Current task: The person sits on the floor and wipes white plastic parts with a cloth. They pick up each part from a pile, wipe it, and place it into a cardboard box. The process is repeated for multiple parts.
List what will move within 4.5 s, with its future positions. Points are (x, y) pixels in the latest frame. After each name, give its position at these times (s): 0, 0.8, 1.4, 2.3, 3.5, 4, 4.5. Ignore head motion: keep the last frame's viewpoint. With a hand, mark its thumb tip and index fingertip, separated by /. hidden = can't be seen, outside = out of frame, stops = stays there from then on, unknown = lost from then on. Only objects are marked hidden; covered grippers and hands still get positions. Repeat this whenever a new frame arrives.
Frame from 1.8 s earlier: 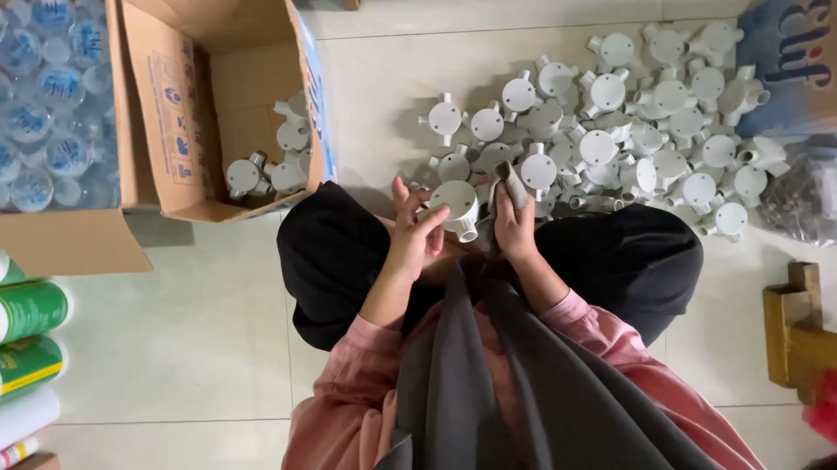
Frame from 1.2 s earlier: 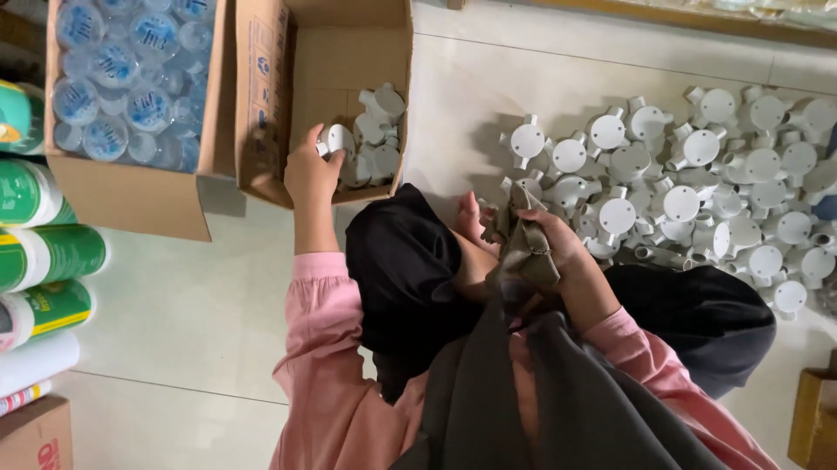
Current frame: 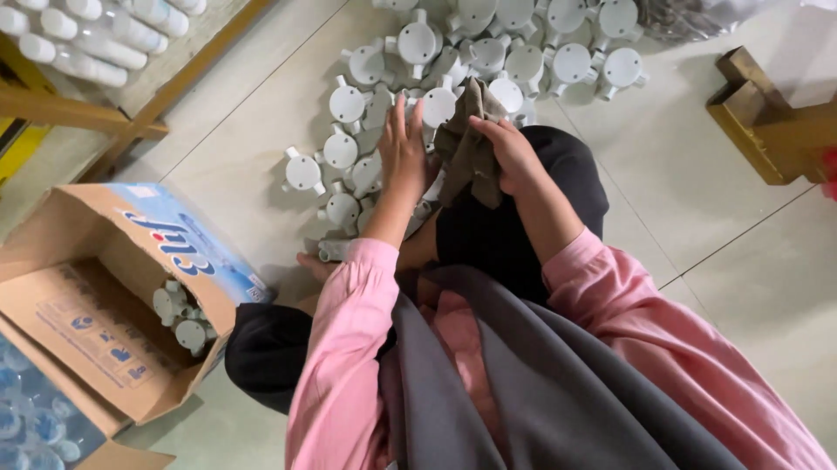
grey-brown cloth: (468, 146) (462, 130) (381, 249) (396, 239) (373, 246) (373, 286) (363, 292)
white plastic junction box: (438, 106) (400, 161) (380, 284) (380, 276) (381, 303) (339, 313) (343, 313)
left hand: (433, 153)/(417, 103) (420, 169)/(382, 129) (383, 279)/(376, 263) (397, 278)/(366, 274) (390, 297)/(367, 277) (317, 315)/(323, 281) (316, 315)/(291, 289)
right hand: (471, 115)/(477, 121) (474, 101)/(462, 112) (376, 260)/(384, 250) (379, 217)/(395, 236) (361, 239)/(372, 249) (384, 289)/(356, 273) (357, 300)/(343, 304)

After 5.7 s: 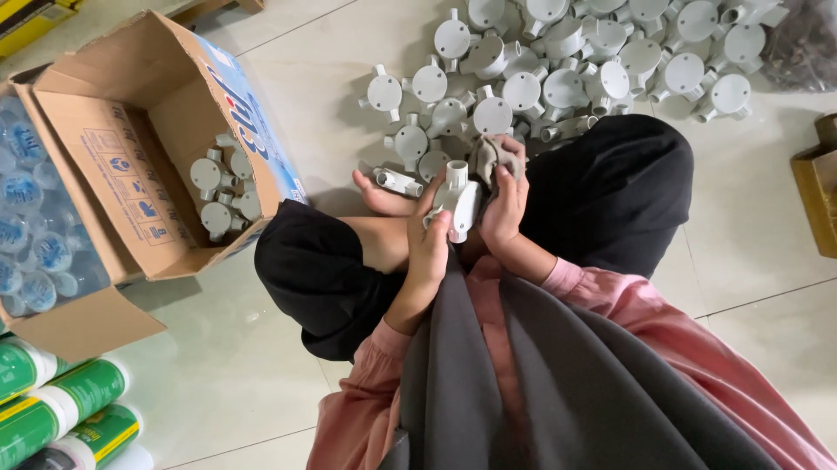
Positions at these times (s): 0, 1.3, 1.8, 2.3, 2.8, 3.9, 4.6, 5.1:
grey-brown cloth: (494, 162) (451, 216) (339, 213) (384, 178) (436, 145) (758, 120) (753, 97) (615, 123)
white plastic junction box: (456, 205) (420, 191) (339, 189) (188, 196) (219, 188) stops
white plastic junction box: (730, 93) (730, 93) (730, 93) (730, 93) (730, 93) (730, 93) (708, 76) (570, 88)
white plastic junction box: (684, 73) (684, 73) (684, 73) (684, 73) (684, 73) (684, 73) (692, 49) (503, 108)
left hand: (450, 206)/(450, 168) (397, 184)/(411, 170) (340, 203)/(334, 178) (196, 188)/(189, 179) (233, 164)/(190, 158) (674, 115)/(724, 67) (693, 90)/(739, 39) (465, 107)/(523, 79)
right hand: (500, 169)/(486, 163) (437, 230)/(419, 197) (345, 219)/(317, 196) (365, 147)/(370, 166) (431, 125)/(430, 144) (750, 103)/(764, 112) (722, 94)/(765, 71) (604, 99)/(593, 59)

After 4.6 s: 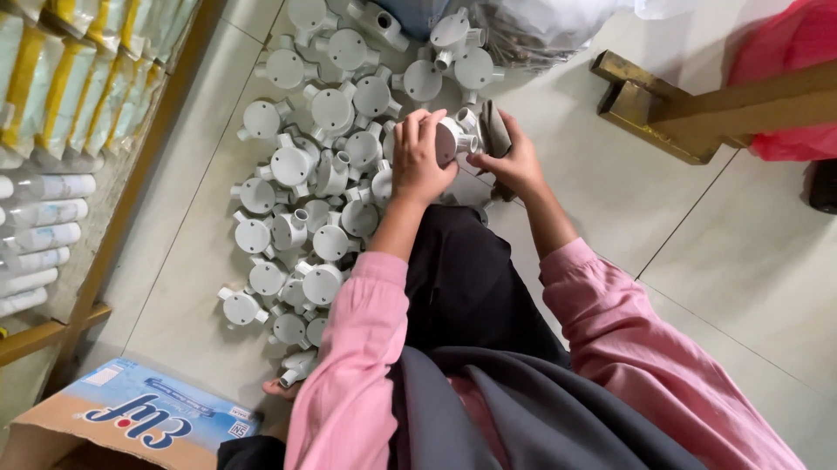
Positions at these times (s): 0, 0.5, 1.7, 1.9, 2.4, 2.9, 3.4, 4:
grey-brown cloth: (496, 141) (347, 346) (341, 380) (271, 422) (301, 407) (298, 424) (279, 438) (272, 455)
white plastic junction box: (452, 140) (302, 327) (318, 396) (311, 414) (291, 447) (306, 435) (293, 462) outside
white plastic junction box: (416, 141) (254, 394) outside stops
left hand: (448, 163)/(441, 114) (234, 405)/(275, 321) (287, 405)/(288, 393) (270, 426)/(275, 411) (245, 465)/(256, 453) (251, 449)/(268, 429) outside/(256, 469) outside
right hand: (467, 160)/(489, 110) (311, 359)/(298, 297) (306, 363)/(310, 353) (276, 424)/(267, 413) (292, 395)/(286, 390) (283, 406)/(270, 404) (273, 440)/(264, 434) (267, 459)/(252, 456)

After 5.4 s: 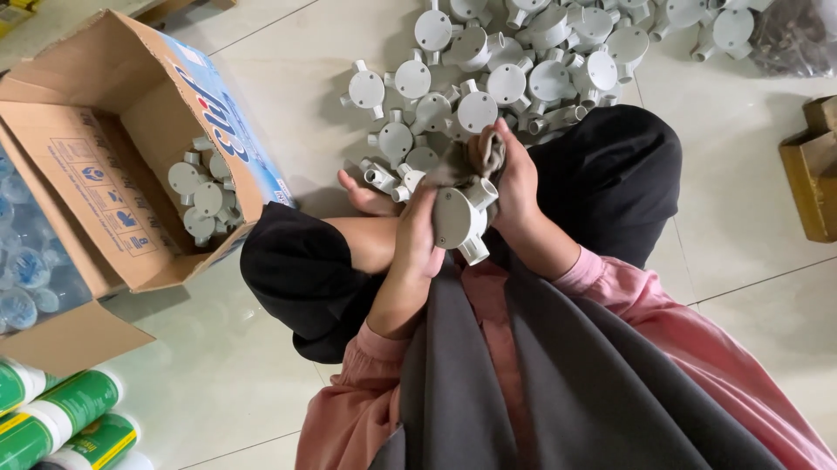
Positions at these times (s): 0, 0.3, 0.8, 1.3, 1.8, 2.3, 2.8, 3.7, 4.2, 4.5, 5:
grey-brown cloth: (473, 157) (487, 165) (463, 229) (432, 166) (433, 169) (487, 152) (480, 142) (463, 154) (505, 169) (469, 197) (452, 207)
white plastic junction box: (458, 218) (442, 187) (418, 182) (417, 186) (418, 182) (416, 187) (429, 186) (440, 192) (456, 217) (444, 195) (413, 194)
left hand: (434, 176)/(445, 156) (398, 173)/(380, 165) (375, 172)/(369, 169) (406, 183)/(404, 181) (403, 184)/(405, 184) (376, 176)/(373, 169) (401, 177)/(395, 177) (408, 177)/(403, 178) (441, 168)/(470, 190) (409, 157)/(440, 163) (369, 186)/(360, 162)
right hand: (503, 122)/(488, 166) (489, 166)/(475, 141) (483, 229)/(452, 230) (431, 187)/(413, 146) (433, 183)/(415, 153) (502, 145)/(493, 116) (500, 175)/(461, 157) (475, 136)/(447, 120) (533, 129)/(503, 168) (474, 215)/(439, 198) (450, 239)/(426, 215)

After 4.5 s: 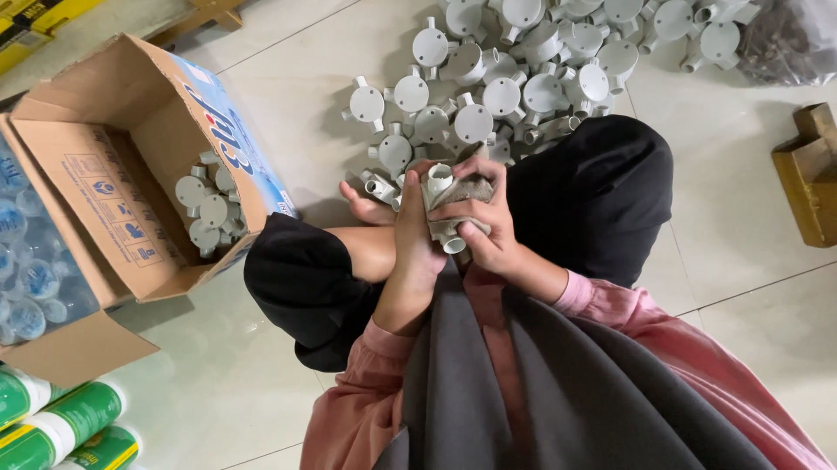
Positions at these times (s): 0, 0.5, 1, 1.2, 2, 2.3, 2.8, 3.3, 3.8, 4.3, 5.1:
grey-brown cloth: (464, 206) (449, 216) (435, 212) (444, 177) (431, 241) (440, 226) (449, 194) (423, 218) (410, 193) (446, 167) (464, 173)
white plastic junction box: (442, 206) (411, 205) (411, 212) (427, 218) (402, 188) (407, 192) (425, 224) (181, 232) hidden hidden hidden
left hand: (408, 170)/(437, 175) (369, 198)/(361, 175) (400, 208)/(338, 178) (404, 218)/(371, 162) (381, 187)/(336, 182) (378, 179)/(332, 190) (434, 240)/(414, 199) (202, 234)/(168, 240) (218, 218)/(179, 213) (451, 202)/(437, 172) (468, 167)/(455, 144)
right hand: (469, 223)/(436, 208) (447, 247)/(424, 225) (430, 223)/(409, 194) (443, 182)/(416, 160) (421, 239)/(405, 218) (436, 222)/(416, 208) (437, 156)/(430, 145) (402, 176)/(397, 180) (418, 157)/(405, 169) (453, 183)/(428, 148) (466, 204)/(452, 129)

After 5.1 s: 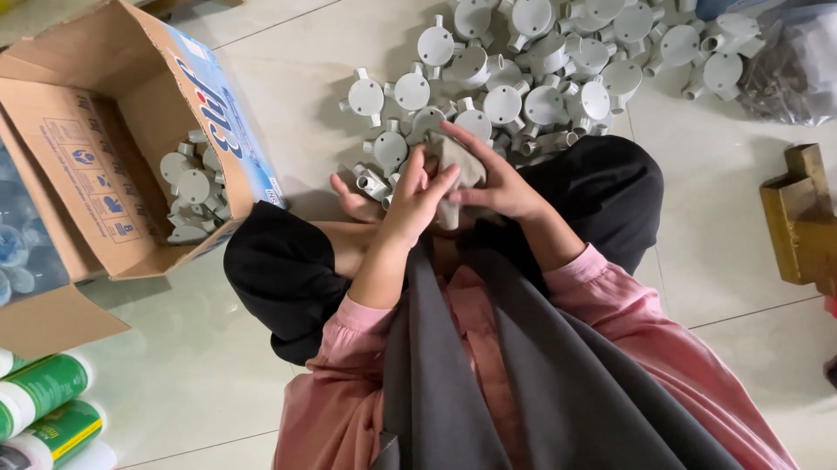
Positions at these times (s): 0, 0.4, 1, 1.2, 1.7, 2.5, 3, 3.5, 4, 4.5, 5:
grey-brown cloth: (454, 172) (499, 157) (456, 155) (451, 119) (413, 180) (407, 164) (392, 218) (431, 202) (448, 211) (443, 254) (431, 210)
white plastic junction box: (365, 97) (365, 97) (357, 95) (399, 131) (399, 186) (409, 192) (390, 208) (427, 233) (399, 200) (387, 200) (418, 242)
left hand: (458, 167)/(447, 141) (386, 140)/(366, 116) (378, 117)/(340, 85) (410, 155)/(371, 108) (397, 187)/(402, 160) (415, 186)/(400, 161) (431, 230)/(408, 210) (429, 237)/(410, 209) (387, 195)/(394, 174) (372, 192)/(389, 173) (407, 211)/(412, 215)
right hand: (453, 205)/(446, 126) (503, 119)/(507, 104) (460, 144)/(455, 111) (454, 144)/(447, 100) (414, 214)/(401, 184) (416, 188)/(393, 164) (400, 219)/(374, 205) (446, 193)/(423, 190) (464, 210)/(439, 197) (460, 237)/(440, 243) (441, 204)/(409, 209)

